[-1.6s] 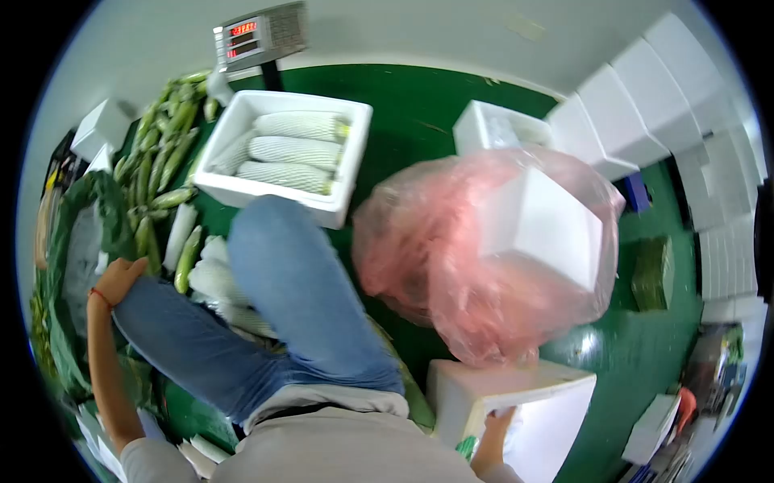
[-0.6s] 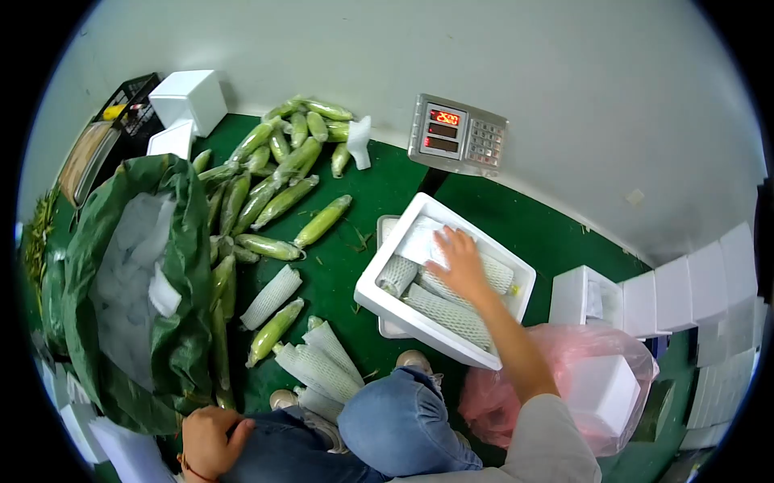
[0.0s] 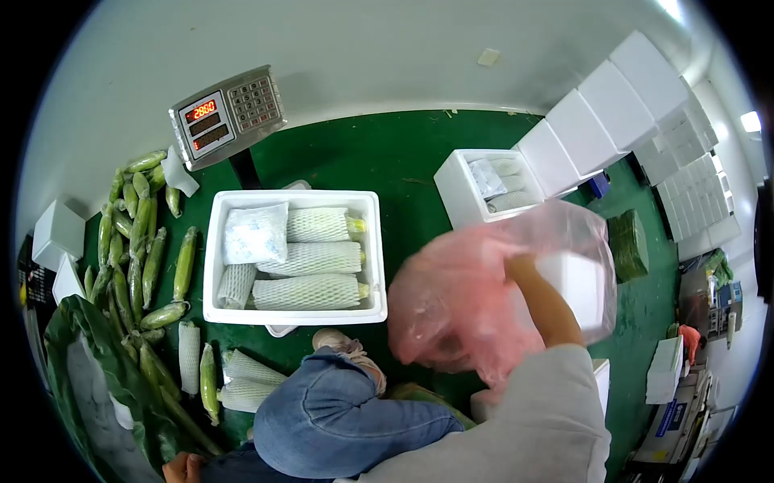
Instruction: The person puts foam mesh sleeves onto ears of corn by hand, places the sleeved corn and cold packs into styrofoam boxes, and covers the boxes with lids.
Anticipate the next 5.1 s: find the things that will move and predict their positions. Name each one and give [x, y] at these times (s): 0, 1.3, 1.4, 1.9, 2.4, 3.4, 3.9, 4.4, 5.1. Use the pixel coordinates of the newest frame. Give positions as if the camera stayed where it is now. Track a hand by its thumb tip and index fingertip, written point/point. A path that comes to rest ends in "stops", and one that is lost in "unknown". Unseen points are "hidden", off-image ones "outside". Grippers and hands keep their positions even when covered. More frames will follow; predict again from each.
white foam box packed with sleeved corn: [295, 257] [425, 211] [457, 194] [514, 172] [532, 168] stops
white and blue cold pack: [255, 233] [396, 184] [430, 169] [500, 154] [521, 145] stops
large pink plastic bag: [484, 296] [509, 327] [509, 327] [509, 327] [509, 327] [509, 327] [441, 298] [466, 299] [486, 297]
white foam box: [571, 290] [571, 290] [571, 290] [571, 290] [571, 290] [561, 286] [404, 51] [262, 222] [258, 210]
white foam box: hidden hidden hidden hidden hidden hidden [454, 272] [461, 285] [529, 319]
left hand: [193, 458]/[200, 461] [360, 257]/[347, 225] [407, 234]/[389, 206] [468, 181]/[473, 190] [313, 258]/[314, 253] [538, 315]/[533, 261] [226, 199]/[294, 95] [323, 290]/[321, 257] [408, 274]/[420, 249]
right hand: [499, 281]/[500, 256] [505, 246]/[507, 219] [531, 223]/[534, 200] [488, 213]/[502, 193] [524, 203]/[537, 189] [602, 271]/[615, 246] [500, 340]/[509, 328] [437, 303]/[437, 288] [581, 317]/[586, 302]

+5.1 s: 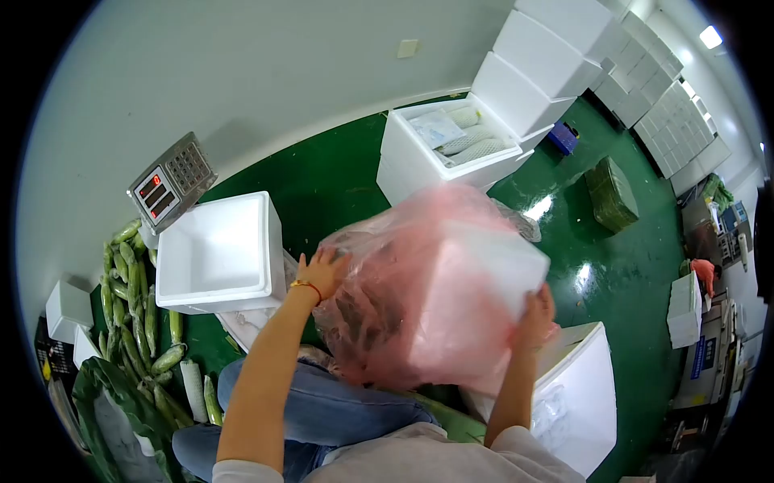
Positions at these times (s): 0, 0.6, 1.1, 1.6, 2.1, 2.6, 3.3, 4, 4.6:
large pink plastic bag: [411, 290] [439, 273] [436, 328] [459, 316] [434, 282] [421, 286] [467, 290] [696, 325] [649, 431]
white foam box: [478, 302] [436, 290] [451, 299] [410, 222] [128, 147] [142, 193] [210, 233] [296, 144] [289, 203]
left hand: [339, 282]/[346, 256] [393, 328]/[411, 298] [373, 305]/[377, 275] [269, 263]/[287, 237] [61, 292]/[66, 267] [89, 323]/[83, 293] [127, 325]/[114, 297] [198, 211]/[194, 194] [182, 289]/[170, 246]
right hand: [517, 293]/[523, 274] [401, 335]/[409, 308] [485, 383]/[519, 353] [517, 310]/[518, 303] [428, 333]/[434, 309] [470, 291]/[489, 271] [453, 335]/[461, 329] [710, 374]/[717, 374] [652, 381]/[656, 383]

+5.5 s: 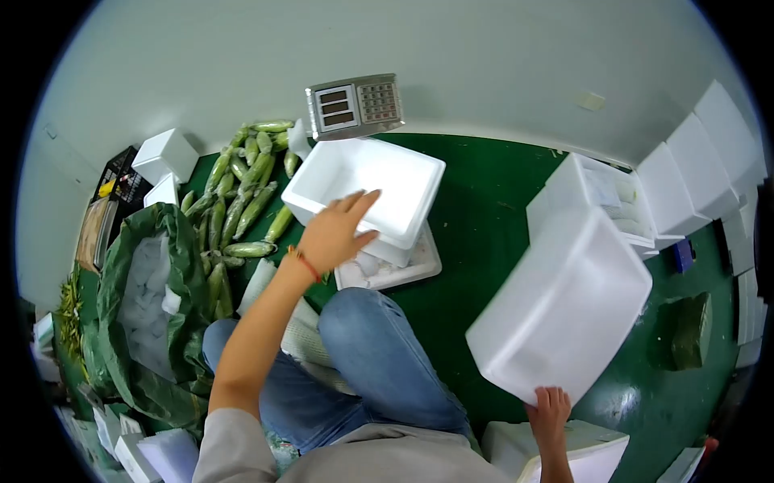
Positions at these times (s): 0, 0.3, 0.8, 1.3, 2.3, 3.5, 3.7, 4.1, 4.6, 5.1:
white foam box: [365, 193] [373, 201] [410, 223] [375, 234] stops
white foam box: [560, 308] [536, 361] [497, 337] stops
corn ear in white mesh sleeve: hidden hidden [277, 328] [317, 343] [363, 225] [322, 239] [322, 239] [322, 239] [322, 239] hidden
corn ear in white mesh sleeve: hidden hidden [304, 316] [304, 316] [304, 316] [304, 316] [305, 321] [297, 317] [373, 261] [352, 258]
corn ear in white mesh sleeve: hidden hidden [322, 376] [322, 376] [322, 376] [321, 377] [322, 380] [244, 341] [241, 264] [351, 224]
left hand: [380, 247]/[383, 200] [385, 261]/[376, 231] [285, 261]/[292, 232] [296, 341]/[303, 324] [361, 276]/[362, 269] [319, 374]/[322, 367] [314, 385]/[316, 373] [241, 355]/[252, 343] [235, 277]/[256, 269] [293, 336]/[299, 324]
right hand: [527, 406]/[538, 391] [510, 413]/[524, 393] [412, 295]/[399, 269] [301, 311]/[294, 289] [362, 218]/[365, 223] [301, 327]/[299, 325] [298, 324]/[288, 308] [291, 319]/[289, 283] [375, 266]/[363, 245] [362, 242]/[350, 208]

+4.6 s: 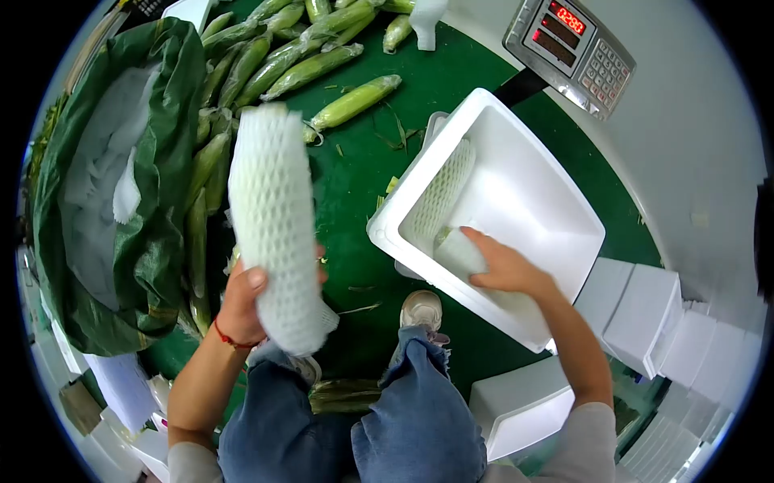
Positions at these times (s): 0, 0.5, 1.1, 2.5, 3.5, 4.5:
corn ear in white mesh sleeve: [278, 229] [501, 222] hidden hidden hidden hidden
corn ear in white mesh sleeve: [285, 291] [286, 294] [380, 260] [517, 220] hidden hidden
corn ear in white mesh sleeve: [266, 190] [266, 190] [266, 190] [455, 199] [383, 224] [383, 224]
plastic-wrapped green corn ear: [216, 341] [216, 341] [216, 341] [216, 341] [232, 329] [215, 254]
white foam mesh sleeve: [126, 188] [126, 188] [126, 188] [126, 188] [126, 188] [323, 358]
left hand: [259, 274]/[303, 229] [310, 312]/[324, 298] [321, 341]/[310, 255] [383, 298]/[398, 247] [253, 342]/[227, 331] [289, 310]/[285, 309]
right hand: [480, 281]/[472, 232] [499, 259]/[508, 193] [373, 308]/[427, 198] [463, 154]/[468, 145] [429, 251]/[428, 212] [295, 321]/[294, 309]

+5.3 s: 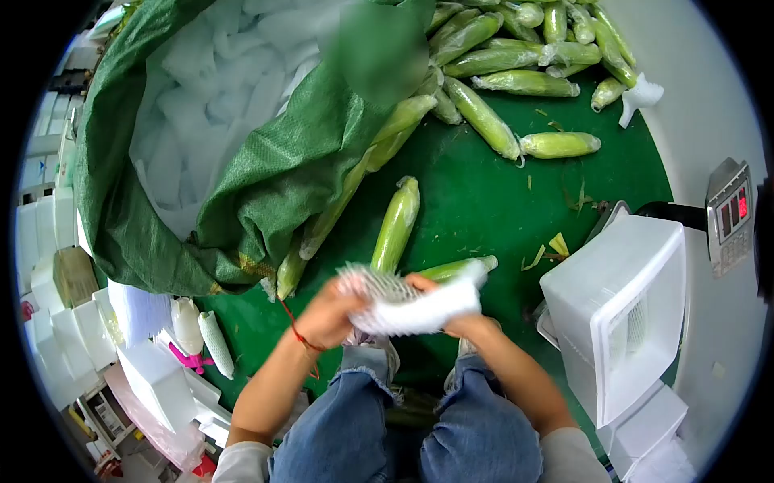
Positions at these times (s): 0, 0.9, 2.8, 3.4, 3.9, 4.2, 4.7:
plastic-wrapped green corn ear: [395, 227] [434, 260] [617, 351] stops
plastic-wrapped green corn ear: [481, 118] [481, 118] [481, 118] [441, 257] [536, 300] [679, 335] [639, 316]
white foam mesh sleeve: [411, 302] [437, 260] [616, 355] stops
white foam mesh sleeve: hidden hidden [497, 168] [444, 253] [532, 303] [674, 337] [638, 316]
left hand: [374, 306]/[385, 282] [428, 247]/[427, 244] [474, 143]/[476, 135] [435, 226]/[442, 219] [353, 77]/[363, 46] [268, 69]/[278, 54] [241, 27]/[235, 16]
right hand: [404, 297]/[401, 289] [459, 232]/[450, 243] [500, 165]/[510, 144] [466, 221]/[463, 225] [574, 317]/[522, 268] [659, 361]/[691, 330] [636, 339]/[659, 310]

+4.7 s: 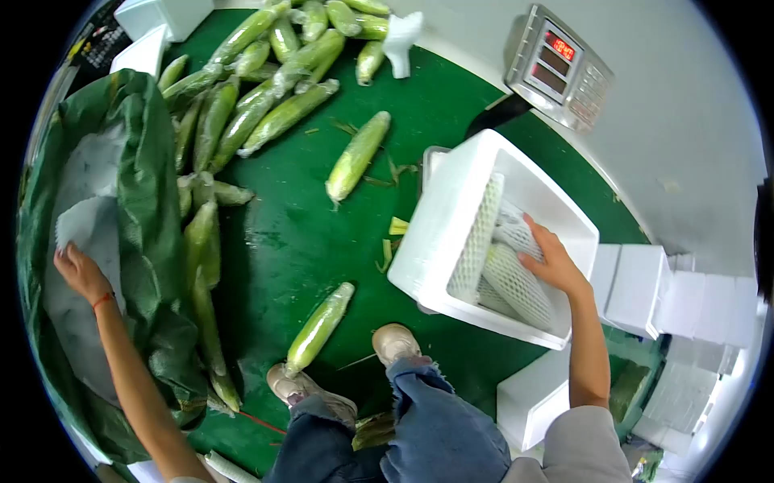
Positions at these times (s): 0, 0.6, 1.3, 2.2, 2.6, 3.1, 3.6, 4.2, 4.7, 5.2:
plastic-wrapped green corn ear: [518, 286] [518, 286] [518, 286] [518, 286] [518, 286] [536, 297] [548, 313] [548, 313] [548, 313] hidden
plastic-wrapped green corn ear: [518, 234] [525, 252] stops
plastic-wrapped green corn ear: [358, 156] [363, 143] [269, 273] [266, 281] [398, 339] [569, 349] [561, 339] [558, 224] [511, 215] [511, 215]
white foam mesh sleeve: [520, 289] [520, 289] [520, 289] [520, 289] [520, 289] [539, 300] [551, 313] [551, 313] [551, 313] hidden
white foam mesh sleeve: [518, 234] [525, 252] stops
white foam mesh sleeve: [85, 227] [318, 394] [300, 364] [272, 281] [373, 317] [557, 344] [550, 337] [549, 217] [509, 213] [509, 213]
left hand: [73, 249]/[66, 242] [307, 359]/[297, 347] [286, 332]/[288, 335] [263, 282]/[271, 271] [337, 300]/[345, 273] [549, 308]/[542, 283] [546, 303]/[547, 279] [515, 352]/[553, 305] [519, 375]/[556, 348] [447, 468]/[414, 457]
right hand: [525, 259]/[531, 217] [330, 164]/[347, 143] [300, 318]/[295, 323] [285, 262]/[279, 270] [426, 301]/[378, 303] [602, 355]/[577, 320] [600, 348]/[575, 315] [594, 272]/[620, 235] [614, 342]/[609, 328] outside

